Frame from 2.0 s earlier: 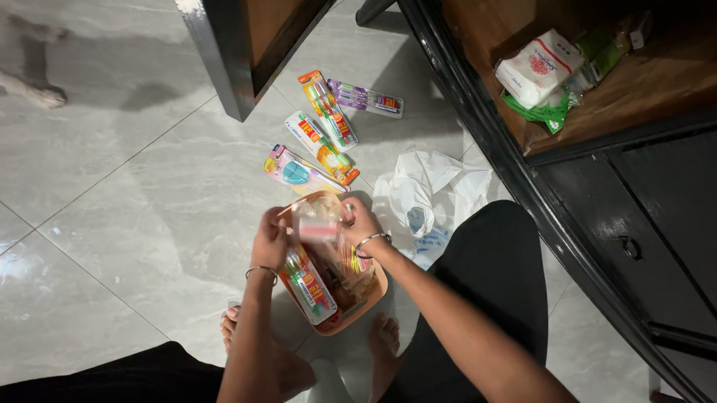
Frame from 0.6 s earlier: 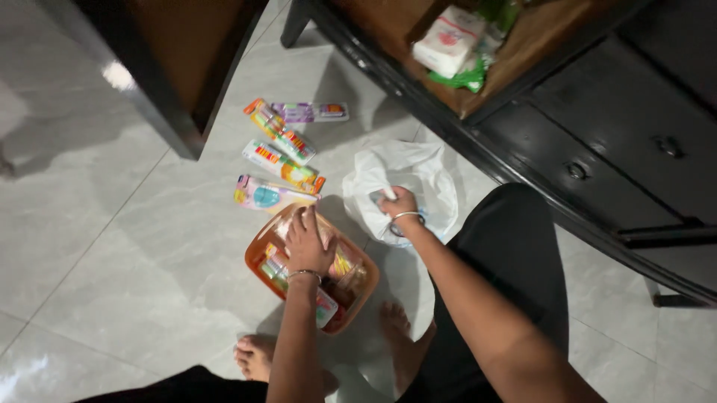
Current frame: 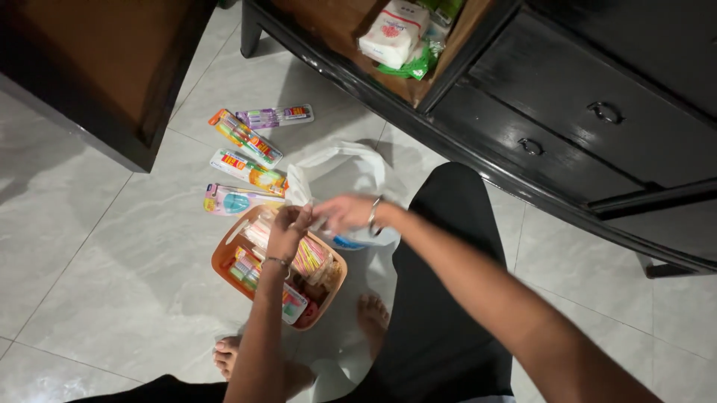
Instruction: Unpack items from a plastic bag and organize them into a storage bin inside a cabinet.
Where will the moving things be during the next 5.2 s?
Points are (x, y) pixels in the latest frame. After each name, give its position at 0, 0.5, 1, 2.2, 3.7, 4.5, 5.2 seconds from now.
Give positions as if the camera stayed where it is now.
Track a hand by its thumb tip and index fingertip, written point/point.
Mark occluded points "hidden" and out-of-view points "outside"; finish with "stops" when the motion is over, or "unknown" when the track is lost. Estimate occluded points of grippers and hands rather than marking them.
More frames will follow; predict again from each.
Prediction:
orange plastic basket: (280, 266) (280, 266) (280, 266) (283, 272) (270, 237) (298, 266) (305, 264)
white plastic bag: (342, 193) (336, 178) (336, 153) (392, 262) stops
purple toothbrush pack: (274, 115) (274, 115) (274, 115) (274, 115) (292, 83) (267, 247) (270, 274)
left hand: (307, 208)/(307, 214) (330, 209)/(291, 192) (306, 142)/(302, 140) (234, 270)/(228, 260) (209, 221)/(211, 227) (247, 265)/(242, 274) (278, 278)/(263, 288)
right hand: (332, 231)/(310, 221) (416, 127)/(423, 123) (399, 164)/(402, 158) (456, 188)/(454, 187) (314, 109)/(325, 92) (282, 273)/(300, 238) (289, 310)/(304, 270)

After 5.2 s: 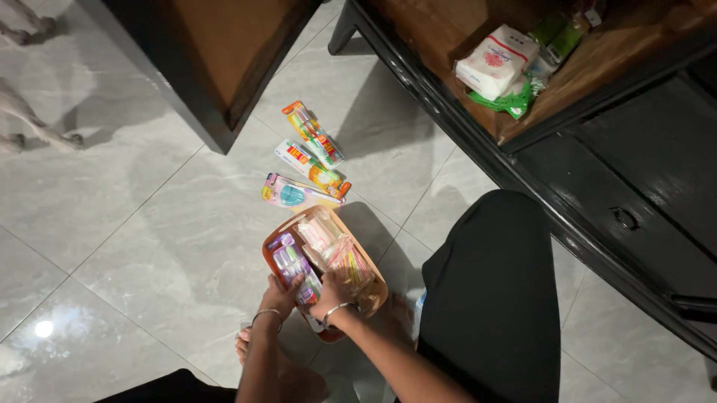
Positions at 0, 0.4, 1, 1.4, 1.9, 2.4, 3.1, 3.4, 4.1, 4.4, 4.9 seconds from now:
purple toothbrush pack: (295, 269) (298, 265) (293, 270) (287, 251) (283, 232) (282, 229) (291, 237) (296, 238) (296, 238) (296, 238) (316, 252)
orange multicolor toothbrush pack: (313, 134) (313, 134) (313, 134) (313, 134) (313, 134) (321, 114) (333, 223) (342, 242) (332, 228) (328, 227) (332, 216)
left hand: (302, 275)/(281, 280) (305, 273)/(280, 278) (309, 275)/(279, 271) (303, 247)/(254, 238) (299, 231)/(253, 223) (299, 230)/(253, 219) (309, 238)/(261, 233) (311, 241)/(274, 230) (320, 252)/(290, 233) (316, 250)/(294, 233) (314, 246)/(302, 229)
right hand: (304, 310)/(328, 274) (309, 301)/(322, 274) (307, 316)/(318, 280) (316, 301)/(322, 273) (345, 157)/(356, 148) (343, 136)/(354, 122) (347, 256)/(364, 243) (362, 283)/(372, 256) (354, 266)/(327, 236) (359, 265)/(339, 228) (340, 276)/(328, 238)

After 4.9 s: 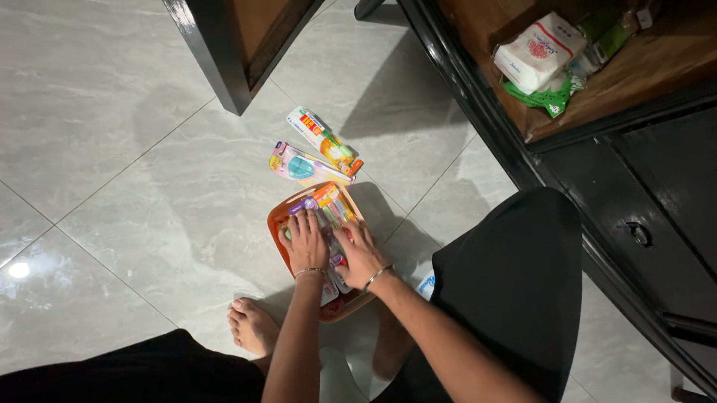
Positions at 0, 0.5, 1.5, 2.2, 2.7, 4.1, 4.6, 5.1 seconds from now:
purple toothbrush pack: (319, 237) (322, 232) (337, 215) (337, 215) (337, 215) (337, 215) (337, 215) hidden
yellow and white toothbrush pack: (324, 141) (324, 141) (324, 141) (345, 128) (368, 127) (332, 240) (339, 230) (339, 230)
pink and teal toothbrush pack: (308, 167) (308, 167) (308, 167) (308, 167) (308, 167) (328, 163) (336, 155) (357, 147)
left hand: (317, 230)/(307, 209) (328, 234)/(302, 210) (322, 233)/(301, 209) (320, 224)/(296, 202) (313, 213)/(289, 195) (309, 225)/(296, 209) (315, 218)/(301, 208) (319, 222)/(302, 210)
right hand: (341, 267)/(337, 227) (344, 274)/(335, 233) (350, 237)/(355, 217) (371, 157)/(375, 161) (399, 146)/(402, 143) (368, 168)/(363, 160) (371, 169)/(369, 163) (368, 177)/(376, 165)

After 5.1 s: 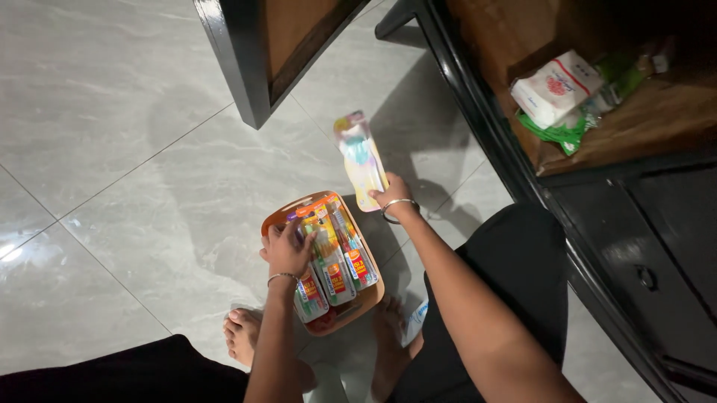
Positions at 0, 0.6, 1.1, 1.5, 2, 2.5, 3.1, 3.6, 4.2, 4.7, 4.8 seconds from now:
orange plastic basket: (324, 263) (324, 263) (324, 263) (333, 256) (321, 255) (322, 243) (465, 242) (667, 129) (656, 111) (589, 193) (545, 207)
orange multicolor toothbrush pack: (352, 243) (352, 243) (352, 243) (361, 239) (352, 239) (360, 230) (547, 242) outside outside (656, 232) (607, 240)
yellow and white toothbrush pack: (327, 253) (327, 253) (327, 253) (342, 249) (334, 248) (341, 238) (540, 254) outside outside (668, 204) (600, 216)
pink and teal toothbrush pack: (361, 160) (318, 258) (316, 266) (305, 261) (295, 259) (290, 247) (396, 197) (521, 22) (530, 61) (518, 139) (478, 155)
left hand: (316, 236)/(299, 221) (301, 232)/(287, 228) (300, 237)/(282, 221) (283, 248)/(284, 236) (268, 248)/(286, 241) (266, 236)/(277, 231) (366, 186)/(392, 185) outside outside/(555, 7) unknown
right hand: (370, 193)/(379, 181) (330, 294)/(343, 269) (351, 270)/(363, 265) (369, 247)/(370, 247) (365, 249)/(363, 249) (375, 245)/(377, 243) (573, 268)/(556, 272) outside outside/(662, 175) (691, 261)/(624, 218) (669, 260)/(602, 225)

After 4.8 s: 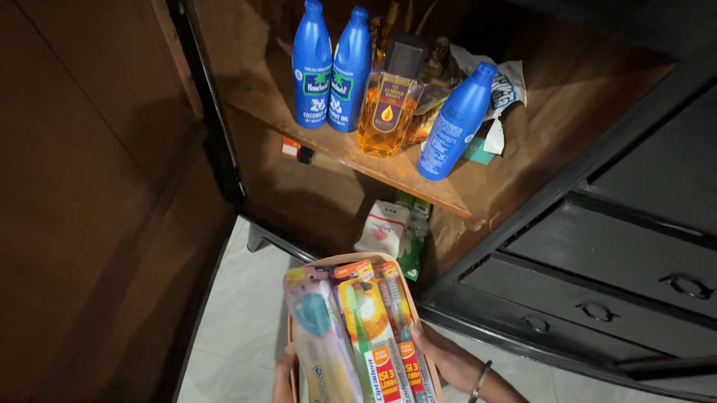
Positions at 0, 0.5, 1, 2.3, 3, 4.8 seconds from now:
orange plastic basket: (361, 341) (328, 370) (322, 381) (305, 380) stops
orange multicolor toothbrush pack: (402, 330) (370, 348) (353, 367) (321, 377) stops
yellow and white toothbrush pack: (371, 334) (337, 355) (330, 373) (297, 378) stops
pink and teal toothbrush pack: (320, 337) (290, 359) (293, 374) hidden hidden hidden
blue coconut oil bottle: (311, 67) (311, 67) (311, 67) (325, 98) (317, 108) (303, 197)
blue coconut oil bottle: (348, 72) (348, 72) (348, 72) (348, 72) (348, 72) (376, 96)
left hand: (288, 347)/(310, 331) (261, 364)/(290, 355) (269, 384)/(287, 377) (292, 323)/(303, 328) (281, 323)/(304, 326) (298, 325)/(308, 328)
right hand: (414, 327)/(398, 322) (382, 342)/(377, 343) (363, 366)/(364, 366) (316, 59)/(334, 53) (320, 82)/(348, 81) (362, 64)/(387, 62)

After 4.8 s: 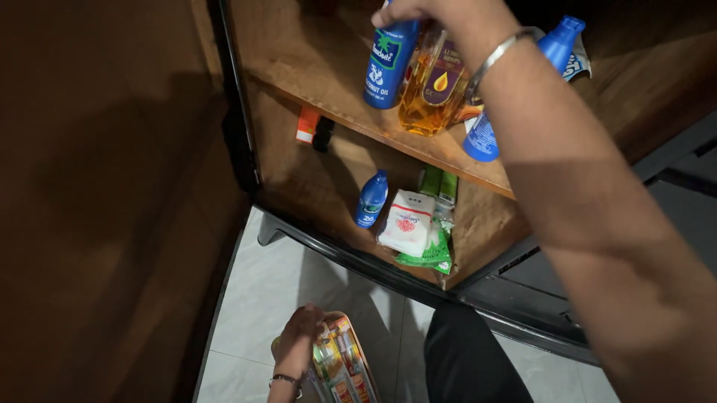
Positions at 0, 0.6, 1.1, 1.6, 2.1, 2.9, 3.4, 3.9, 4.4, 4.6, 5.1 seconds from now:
orange plastic basket: (329, 362) (329, 362) (329, 362) (329, 362) (329, 362) (329, 362) (329, 362) (329, 362) (329, 362) (329, 362) (337, 376)
pink and teal toothbrush pack: hidden hidden (286, 348) (286, 348) (286, 348) (286, 348) (286, 348) (286, 348) (286, 348) (286, 348) (312, 380)
blue coconut oil bottle: (390, 58) (364, 61) (328, 188) (334, 214) (335, 196) (339, 176) stops
amber almond oil bottle: (437, 81) (437, 81) (437, 81) (437, 81) (437, 81) (437, 81) (419, 117) (314, 187) (326, 178) (317, 178) (317, 178)
left hand: (309, 309)/(319, 311) (316, 312)/(322, 313) (313, 306)/(323, 308) (333, 297)/(332, 298) (344, 298)/(340, 301) (348, 300)/(344, 300) (344, 298)/(340, 301) (346, 307)/(338, 312) (321, 325)/(317, 323) (301, 342)/(296, 352) (307, 399)/outside
right hand: (378, 18)/(405, 16) (376, 66)/(399, 45) (343, 192)/(335, 153) (337, 215)/(329, 188) (339, 183)/(326, 163) (409, 74)/(483, 19) (398, 159)/(444, 111) (315, 195)/(325, 170) (324, 185)/(340, 155) (342, 245)/(340, 245) (366, 347)/(365, 345)

